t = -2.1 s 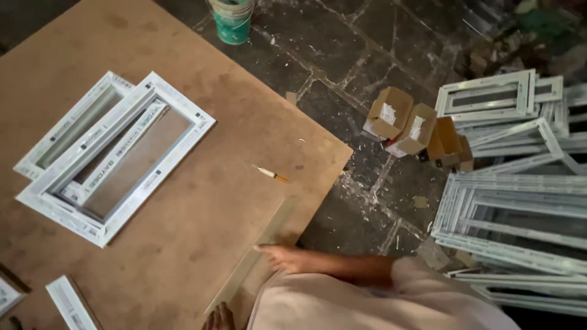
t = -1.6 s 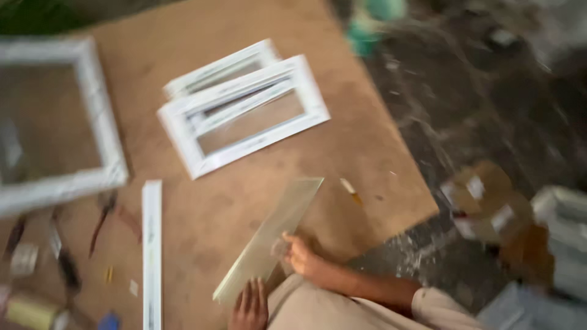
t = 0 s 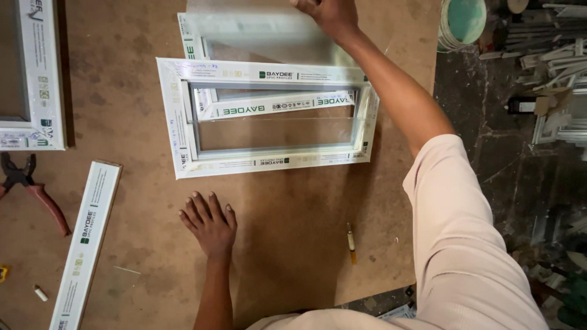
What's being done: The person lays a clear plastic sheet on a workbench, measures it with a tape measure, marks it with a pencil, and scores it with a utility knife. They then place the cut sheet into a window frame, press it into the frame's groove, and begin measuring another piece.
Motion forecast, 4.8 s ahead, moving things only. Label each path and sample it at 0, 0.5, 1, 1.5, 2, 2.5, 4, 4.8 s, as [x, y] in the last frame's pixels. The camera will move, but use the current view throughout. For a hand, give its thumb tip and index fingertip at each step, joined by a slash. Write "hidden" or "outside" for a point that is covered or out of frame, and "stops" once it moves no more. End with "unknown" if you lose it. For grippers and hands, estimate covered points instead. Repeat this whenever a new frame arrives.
clear rectangular sheet: hidden [257, 43] [269, 61] [271, 101] [275, 106] [276, 107] [277, 100] [274, 54]

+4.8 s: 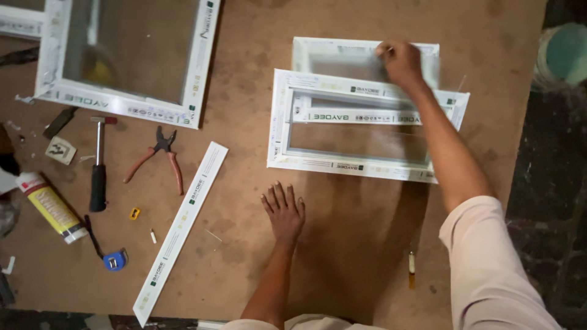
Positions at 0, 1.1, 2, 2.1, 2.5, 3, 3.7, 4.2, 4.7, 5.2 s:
clear rectangular sheet: [367, 73] [305, 283] [327, 285] stops
blue tape measure: [114, 261] [114, 261] [114, 261] [114, 261] [114, 261] [114, 261] [114, 261] [201, 252] [284, 243] [382, 119]
left hand: [301, 198]/[288, 184] outside outside outside outside outside [184, 287]/[195, 274] [122, 263]/[116, 252] [264, 246]/[263, 248] [268, 137]/[266, 135]
right hand: [379, 46]/[378, 46] [329, 255]/[332, 249] outside outside outside outside outside outside [273, 282]/[277, 248] [362, 125]/[365, 115]

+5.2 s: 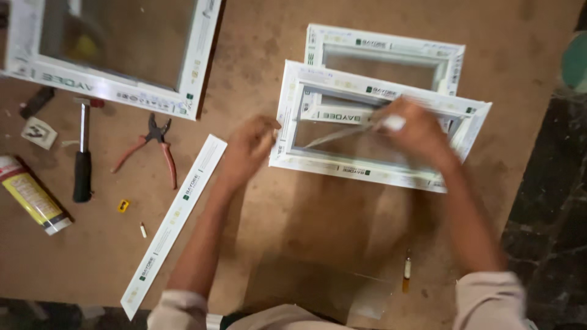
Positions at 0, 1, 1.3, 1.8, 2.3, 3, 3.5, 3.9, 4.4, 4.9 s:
blue tape measure: [394, 123] [308, 83] [305, 66] [298, 59] [297, 58] [298, 57] [298, 56] [299, 56] [300, 55] [307, 57]
left hand: [273, 137]/[270, 134] [305, 111]/[299, 102] [304, 105]/[291, 94] [303, 103]/[292, 95] [302, 103]/[292, 95] [302, 102]/[292, 94] [302, 102]/[292, 94] [302, 109]/[292, 94] [301, 113]/[293, 94] [301, 106]/[292, 91]
right hand: [374, 129]/[378, 119] [318, 90]/[323, 83] [310, 78]/[310, 62] [309, 70]/[302, 61] [308, 69]/[301, 57] [310, 69]/[305, 55] [309, 67]/[306, 56] [308, 69]/[303, 57] [308, 69]/[305, 56] [317, 67]/[320, 60]

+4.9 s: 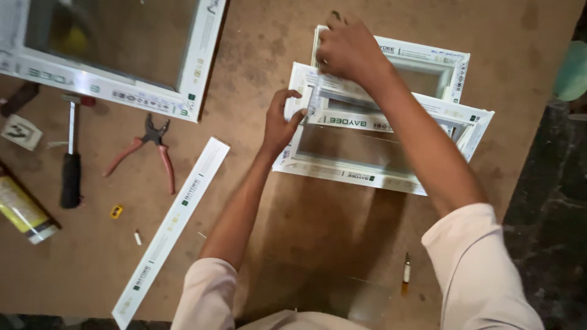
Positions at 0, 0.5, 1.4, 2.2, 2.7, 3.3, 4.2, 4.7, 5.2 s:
clear rectangular sheet: [321, 290] [321, 291] [320, 292] [319, 273] [319, 271] [320, 274] [289, 259] [313, 269] [313, 268]
blue tape measure: [323, 62] [407, 233] hidden hidden hidden hidden hidden hidden hidden
left hand: [308, 110]/[299, 94] [285, 148]/[271, 135] [277, 308]/[271, 280] [264, 319]/[255, 304] [266, 313]/[258, 290] [273, 303]/[268, 273] [314, 298]/[304, 272] [313, 307]/[305, 290] outside
right hand: [325, 70]/[329, 63] [418, 225]/[418, 222] [314, 314]/[345, 293] outside/[378, 322] [381, 318]/[390, 309] [369, 322]/[389, 311] outside/[334, 314] outside outside/[359, 329]

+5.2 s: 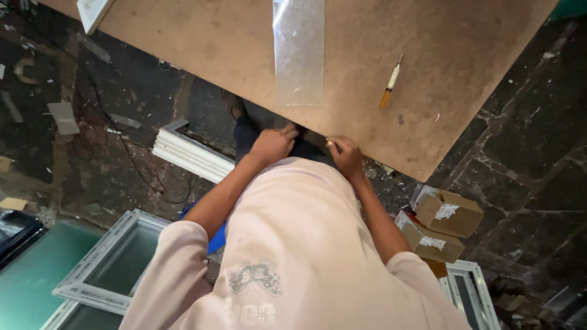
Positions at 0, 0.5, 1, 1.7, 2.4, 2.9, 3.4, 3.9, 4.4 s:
clear rectangular sheet: [299, 51] [300, 45] [297, 25] [281, 78] stops
blue tape measure: hidden hidden hidden hidden [193, 60] [260, 100] [234, 84] [230, 76] [233, 75]
short white pencil: outside outside outside outside [221, 8] [275, 101] [314, 101] stops
left hand: [294, 144]/[296, 134] [293, 108]/[289, 82] [272, 105]/[270, 83] [227, 95]/[230, 83] [200, 69]/[200, 47] [258, 111]/[268, 84] [244, 84]/[241, 73] [246, 79]/[240, 68] [250, 80]/[240, 67]
right hand: [329, 143]/[330, 139] [299, 133]/[306, 105] [283, 141]/[291, 112] outside outside/[209, 3] [265, 109]/[270, 101] [298, 92]/[304, 92] [292, 89]/[298, 87] [296, 94]/[301, 90]

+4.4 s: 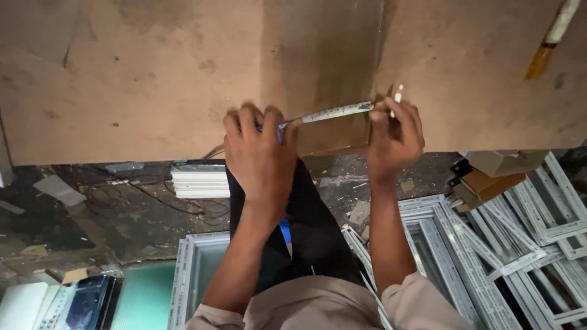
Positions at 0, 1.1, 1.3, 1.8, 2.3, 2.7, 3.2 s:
short white pencil: [397, 98] [328, 130] [331, 135] [326, 133] [325, 136] stops
right hand: [377, 112]/[384, 102] [329, 134]/[331, 123] [327, 134]/[330, 127] [321, 133]/[326, 125] [323, 138]/[327, 130] [321, 139]/[324, 131] [316, 133]/[320, 126]

